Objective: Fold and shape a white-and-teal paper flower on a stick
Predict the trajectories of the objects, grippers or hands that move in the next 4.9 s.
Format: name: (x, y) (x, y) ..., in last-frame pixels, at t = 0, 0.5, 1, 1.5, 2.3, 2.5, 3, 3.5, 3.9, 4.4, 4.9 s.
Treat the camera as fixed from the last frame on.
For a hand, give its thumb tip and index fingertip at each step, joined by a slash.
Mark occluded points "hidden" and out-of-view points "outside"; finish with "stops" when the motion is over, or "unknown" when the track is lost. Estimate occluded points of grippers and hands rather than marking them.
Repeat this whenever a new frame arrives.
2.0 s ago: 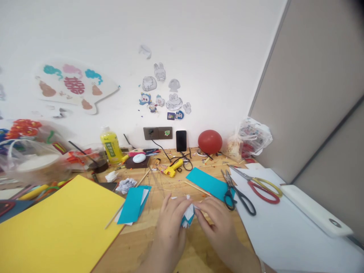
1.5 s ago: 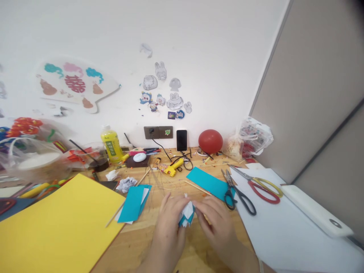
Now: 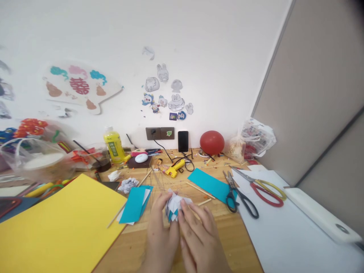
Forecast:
white-and-teal paper flower: (175, 208) (177, 210) (183, 213) (186, 218) (189, 211) (190, 209) (190, 216) (194, 222) stops
left hand: (172, 212)/(170, 196) (172, 220)/(171, 199) (176, 220)/(182, 202) (178, 222)/(185, 205) (183, 211)/(174, 189) (186, 209)/(176, 187) (193, 219)/(192, 202) (193, 224)/(196, 209) (190, 219)/(193, 207) (187, 217)/(194, 211) (189, 221)/(194, 213)
right hand: (191, 239)/(177, 215) (190, 232)/(183, 207) (198, 224)/(191, 201) (202, 227)/(192, 210) (197, 214)/(198, 207) (197, 213)/(201, 207) (213, 217)/(203, 203) (204, 213)/(207, 217) (201, 207)/(202, 210) (200, 209)/(198, 214) (204, 213)/(194, 212)

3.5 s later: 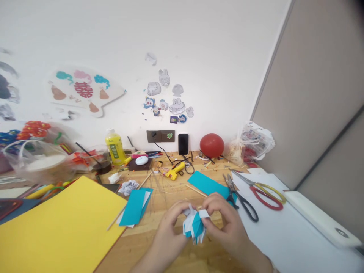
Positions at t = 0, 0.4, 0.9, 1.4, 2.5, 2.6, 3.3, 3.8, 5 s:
left hand: (193, 227)/(196, 212) (190, 222)/(193, 210) (187, 220)/(194, 213) (189, 223)/(194, 215) (187, 219)/(192, 211) (187, 219)/(191, 212) (187, 229)/(190, 221) (195, 227)/(199, 221) (187, 219)/(193, 218)
right hand: (204, 216)/(207, 219) (200, 209)/(202, 212) (200, 211)/(198, 217) (204, 215)/(194, 215) (203, 223)/(190, 215) (203, 225)/(189, 214) (210, 232)/(194, 222) (203, 218)/(197, 219) (199, 212)/(200, 223)

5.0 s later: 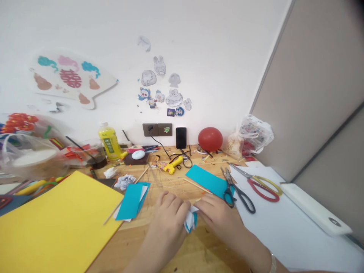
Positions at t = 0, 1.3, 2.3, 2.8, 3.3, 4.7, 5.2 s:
left hand: (184, 213)/(190, 211) (179, 210)/(186, 205) (190, 223)/(192, 218) (189, 223)/(191, 217) (188, 222)/(191, 217) (186, 217)/(189, 213) (187, 219)/(190, 211)
right hand: (196, 206)/(197, 216) (197, 210)/(188, 207) (199, 213)/(193, 213) (199, 207)/(197, 214) (197, 206)/(194, 212) (200, 219)/(191, 209) (202, 219)/(194, 213)

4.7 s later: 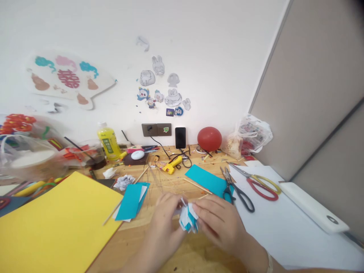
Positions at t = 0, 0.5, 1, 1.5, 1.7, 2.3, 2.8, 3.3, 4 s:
white-and-teal paper flower: (189, 217) (189, 217) (185, 214) (185, 223) (187, 217) (193, 208) (187, 212) (191, 218) (189, 210)
left hand: (186, 217)/(188, 213) (186, 219)/(189, 210) (184, 215)/(184, 206) (182, 222)/(184, 211) (182, 217)/(188, 208) (185, 215)/(184, 190) (188, 218)/(188, 195) (185, 224)/(194, 203) (176, 215)/(191, 199)
right hand: (200, 218)/(190, 209) (201, 218)/(193, 213) (199, 242)/(191, 232) (196, 245)/(189, 212) (208, 246)/(196, 233) (207, 208)/(202, 208) (198, 212)/(194, 202) (203, 214)/(198, 217) (199, 206)/(190, 203)

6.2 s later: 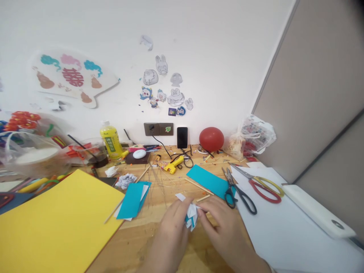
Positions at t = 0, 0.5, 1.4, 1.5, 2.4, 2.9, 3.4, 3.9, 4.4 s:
left hand: (182, 217)/(194, 200) (177, 222)/(194, 201) (188, 219)/(192, 200) (190, 219)/(193, 201) (194, 217)/(192, 200) (188, 216)/(189, 198) (183, 221)/(182, 188) (190, 216)/(190, 193) (187, 216)/(196, 205)
right hand: (201, 207)/(195, 212) (203, 213)/(195, 212) (207, 219)/(197, 215) (207, 219)/(197, 214) (207, 225)/(195, 210) (201, 233)/(191, 214) (201, 227)/(196, 212) (199, 215)/(199, 202) (202, 207)/(202, 208)

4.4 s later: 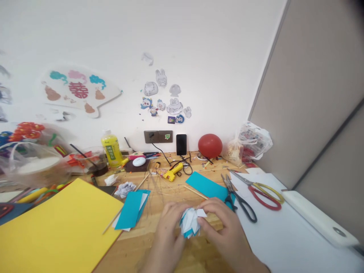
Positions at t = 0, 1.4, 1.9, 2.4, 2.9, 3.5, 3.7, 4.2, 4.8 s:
left hand: (186, 225)/(195, 213) (184, 220)/(192, 212) (182, 220)/(192, 211) (175, 219)/(187, 208) (182, 227)/(195, 215) (184, 230)/(195, 214) (184, 230)/(196, 214) (184, 226)/(194, 213) (181, 221)/(192, 213)
right hand: (200, 215)/(200, 216) (199, 213)/(198, 220) (201, 217)/(195, 219) (202, 226)/(188, 210) (204, 219)/(197, 220) (202, 217)/(199, 222) (201, 217)/(198, 220) (201, 212)/(197, 218) (201, 217)/(191, 211)

